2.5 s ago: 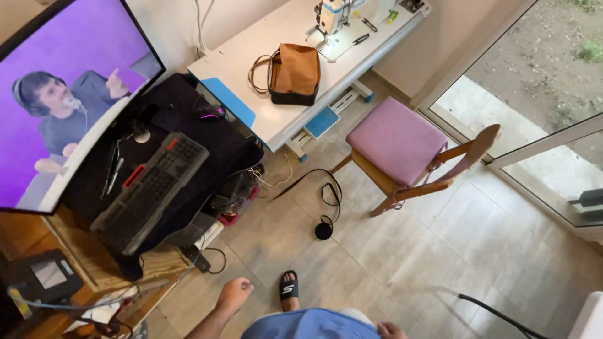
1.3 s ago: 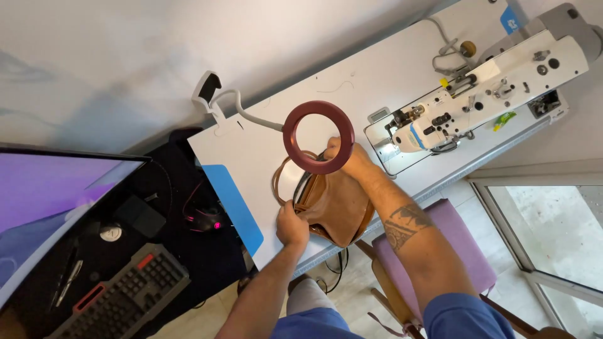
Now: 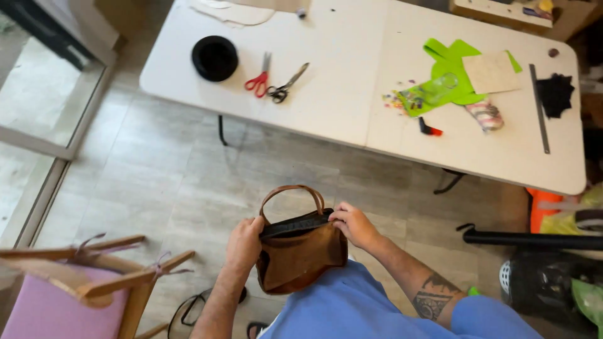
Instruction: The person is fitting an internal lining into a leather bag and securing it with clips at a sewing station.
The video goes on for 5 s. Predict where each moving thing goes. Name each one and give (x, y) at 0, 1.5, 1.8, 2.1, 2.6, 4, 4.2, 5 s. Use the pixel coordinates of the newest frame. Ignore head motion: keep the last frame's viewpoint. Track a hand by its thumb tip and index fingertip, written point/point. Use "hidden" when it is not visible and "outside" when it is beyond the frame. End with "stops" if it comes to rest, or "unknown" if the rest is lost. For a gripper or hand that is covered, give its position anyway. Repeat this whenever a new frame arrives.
brown and black leather bag with lining: (300, 252) (441, 78) (432, 84) (440, 71) (435, 77) (426, 91) (425, 92) (430, 84)
left hand: (254, 234)/(258, 232) (412, 76)/(418, 72) (403, 84)/(403, 84) (419, 68)/(416, 70) (396, 83)/(398, 79) (417, 84)/(422, 89) (420, 91)/(419, 92) (425, 60)/(429, 61)
right hand: (333, 222)/(330, 220) (459, 92)/(459, 85) (456, 93)/(455, 90) (459, 101)/(460, 101) (461, 103)/(462, 102) (453, 105)/(451, 106) (453, 106)/(452, 107) (451, 110)/(451, 107)

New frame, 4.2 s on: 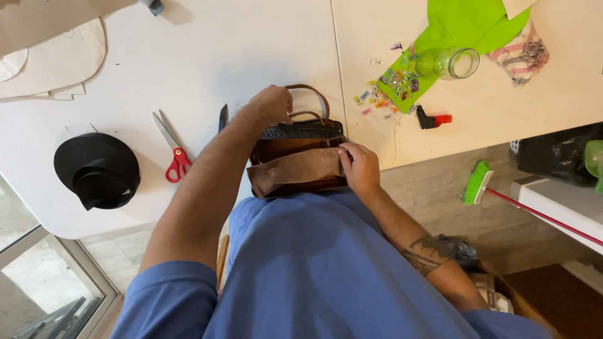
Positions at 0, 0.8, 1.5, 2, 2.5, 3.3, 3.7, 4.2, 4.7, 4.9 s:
left hand: (292, 120)/(292, 114) (268, 80)/(274, 78) (253, 146)/(250, 133) (252, 145)/(251, 141) (272, 178)/(268, 180) (291, 183)/(292, 183) (291, 177)/(289, 181) (284, 194)/(284, 194) (264, 194)/(266, 192) (264, 194)/(266, 192)
right hand: (341, 149)/(341, 145) (342, 146)/(340, 139) (341, 142)/(342, 138) (343, 140)/(345, 136) (342, 166)/(347, 161) (346, 164)/(354, 161) (346, 163)/(352, 161) (348, 168)/(356, 166) (345, 167)/(353, 170) (352, 191)/(354, 180)

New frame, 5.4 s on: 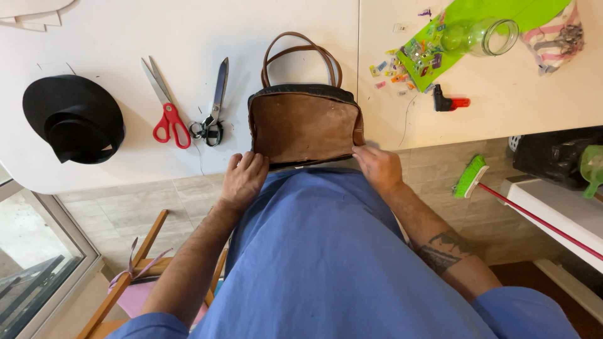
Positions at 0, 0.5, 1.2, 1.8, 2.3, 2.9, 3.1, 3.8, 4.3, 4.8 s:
left hand: (263, 161)/(265, 161) (258, 165)/(260, 163) (255, 163)/(245, 153) (261, 163)/(245, 143) (272, 105)/(276, 104) (270, 109)/(268, 114) (269, 107)/(266, 116) (327, 115)/(324, 106) (347, 98)/(341, 104) (350, 98)/(348, 102)
right hand: (354, 154)/(352, 151) (357, 156)/(352, 156) (375, 158)/(373, 152) (345, 149)/(346, 141) (353, 116)/(355, 108) (350, 115)/(361, 108) (348, 118)/(362, 107) (345, 105)/(353, 102) (348, 107)/(354, 103) (354, 104)/(355, 100)

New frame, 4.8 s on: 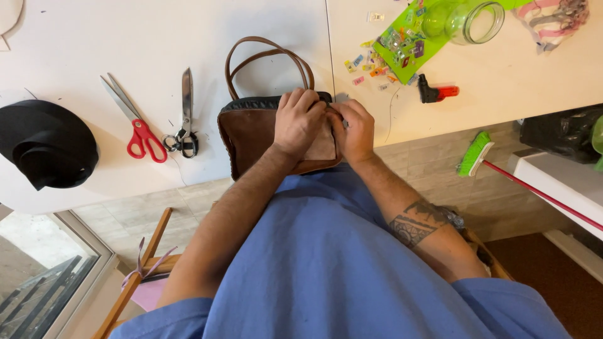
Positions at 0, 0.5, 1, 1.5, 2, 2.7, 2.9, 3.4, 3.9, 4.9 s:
left hand: (324, 105)/(321, 109) (230, 127)/(234, 118) (227, 118)/(231, 122) (285, 117)/(278, 107) (288, 121)/(284, 113) (280, 114)/(287, 112) (283, 112)/(288, 113) (283, 108)/(286, 106) (286, 111)/(275, 111) (290, 113)/(278, 114)
right hand: (329, 110)/(330, 105) (329, 110)/(330, 105) (331, 111)/(333, 106) (330, 109)/(333, 103) (332, 108)/(333, 100) (332, 106)/(332, 101) (333, 106)/(331, 101) (343, 67)/(343, 60) (292, 105)/(294, 101) (300, 114)/(303, 109)

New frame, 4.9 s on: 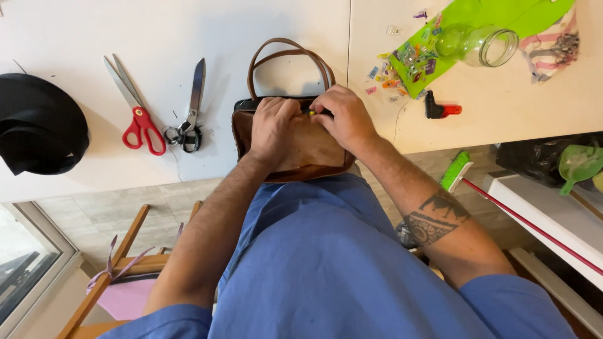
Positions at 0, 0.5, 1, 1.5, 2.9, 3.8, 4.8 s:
brown and black leather bag with lining: (295, 139) (297, 138) (296, 138) (293, 140) (282, 143) (283, 142) (280, 128)
yellow sewing clip: (312, 113) (309, 112) (309, 112) (309, 112) hidden hidden (264, 102)
blue sewing clip: hidden hidden (332, 101) (318, 108) (288, 114) (289, 115) (250, 113)
left hand: (307, 115)/(295, 114) (258, 111)/(262, 115) (273, 109)/(275, 111) (280, 101)/(279, 108) (268, 120)/(277, 124) (272, 118)/(275, 123) (245, 127)/(235, 127)
right hand: (314, 117)/(319, 112) (368, 73)/(371, 75) (327, 94)/(333, 96) (316, 102)/(320, 103) (292, 116)/(294, 112) (291, 116)/(295, 113) (304, 74)/(302, 67)

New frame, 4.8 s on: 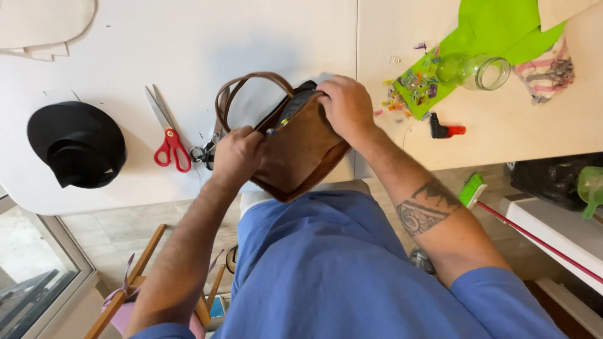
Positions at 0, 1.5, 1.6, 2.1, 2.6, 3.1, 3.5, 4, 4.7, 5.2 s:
brown and black leather bag with lining: (297, 146) (300, 72) (300, 71) (307, 67) (310, 78) (294, 177) (291, 171) (290, 170) (295, 171) (298, 172)
yellow sewing clip: (284, 122) (283, 111) (283, 111) (283, 109) (265, 110) (255, 166) (267, 173) (266, 172) (261, 177) (261, 172)
blue sewing clip: (270, 132) hidden hidden hidden hidden hidden hidden hidden hidden (275, 179)
pink sewing clip: (378, 113) (378, 113) (378, 113) (384, 108) (379, 124) (365, 174) (341, 181) (328, 184) (315, 186) hidden
left hand: (266, 144)/(257, 144) (329, 118)/(329, 119) (327, 119)/(328, 120) (335, 111)/(332, 117) (325, 120)/(321, 119) (317, 197)/(317, 185) (323, 202)/(318, 185) (323, 201)/(318, 186) (335, 207)/(332, 178) (355, 203)/(340, 194)
right hand: (319, 98)/(317, 92) (347, 123)/(350, 125) (348, 122)/(349, 127) (385, 118)/(383, 105) (383, 125)/(388, 116) (364, 186)/(369, 175) (341, 188)/(348, 181) (326, 194)/(334, 186) (343, 190)/(346, 184) (345, 197)/(349, 193)

